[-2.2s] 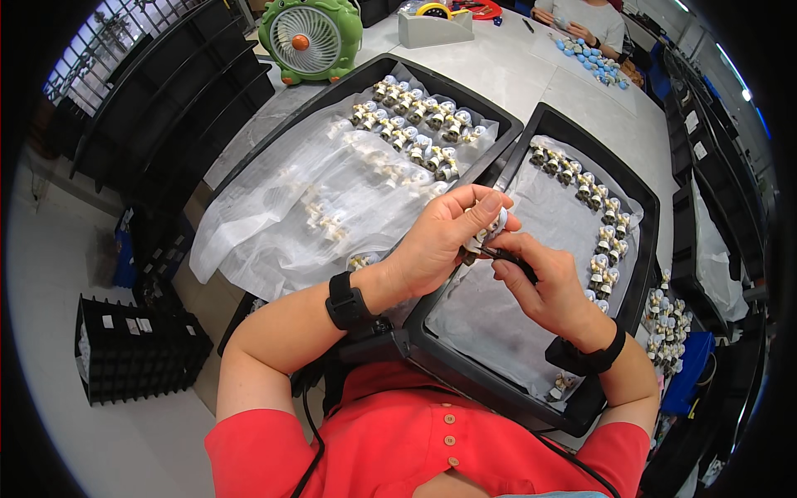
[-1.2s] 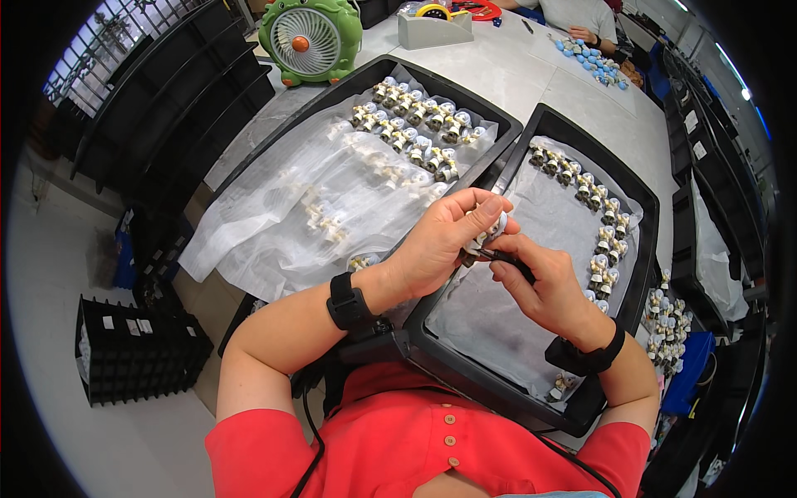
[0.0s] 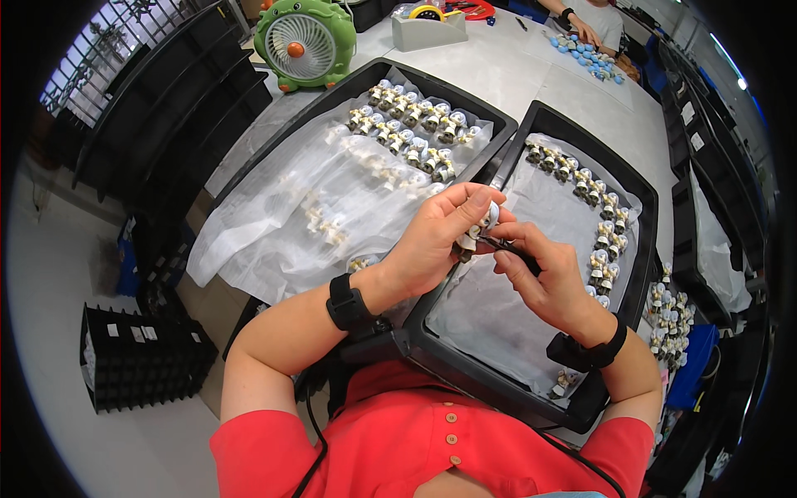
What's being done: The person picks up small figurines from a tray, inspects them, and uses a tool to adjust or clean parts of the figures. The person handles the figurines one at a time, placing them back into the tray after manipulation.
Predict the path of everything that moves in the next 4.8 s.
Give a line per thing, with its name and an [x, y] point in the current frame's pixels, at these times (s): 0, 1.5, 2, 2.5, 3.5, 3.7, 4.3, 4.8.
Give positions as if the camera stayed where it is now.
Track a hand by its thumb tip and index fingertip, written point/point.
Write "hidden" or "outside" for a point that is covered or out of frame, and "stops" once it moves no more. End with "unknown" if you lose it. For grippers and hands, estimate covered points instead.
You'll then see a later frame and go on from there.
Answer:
small white and gold figurine: [477, 229] [478, 231] [479, 233] [477, 231] [474, 227] [468, 224] [452, 214] [456, 215]
black craft knife: [514, 251] [512, 259] [513, 259] [516, 255] [523, 245] [543, 213] [641, 199] [538, 328]

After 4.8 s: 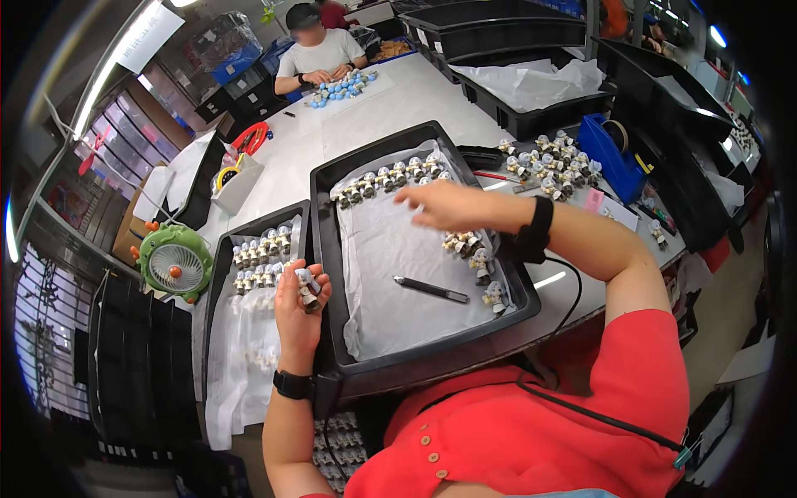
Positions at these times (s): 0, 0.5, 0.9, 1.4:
right hand: [419, 218]/[404, 201] [526, 184]/[522, 176] [514, 125]/[509, 120] [344, 302]/[326, 287]

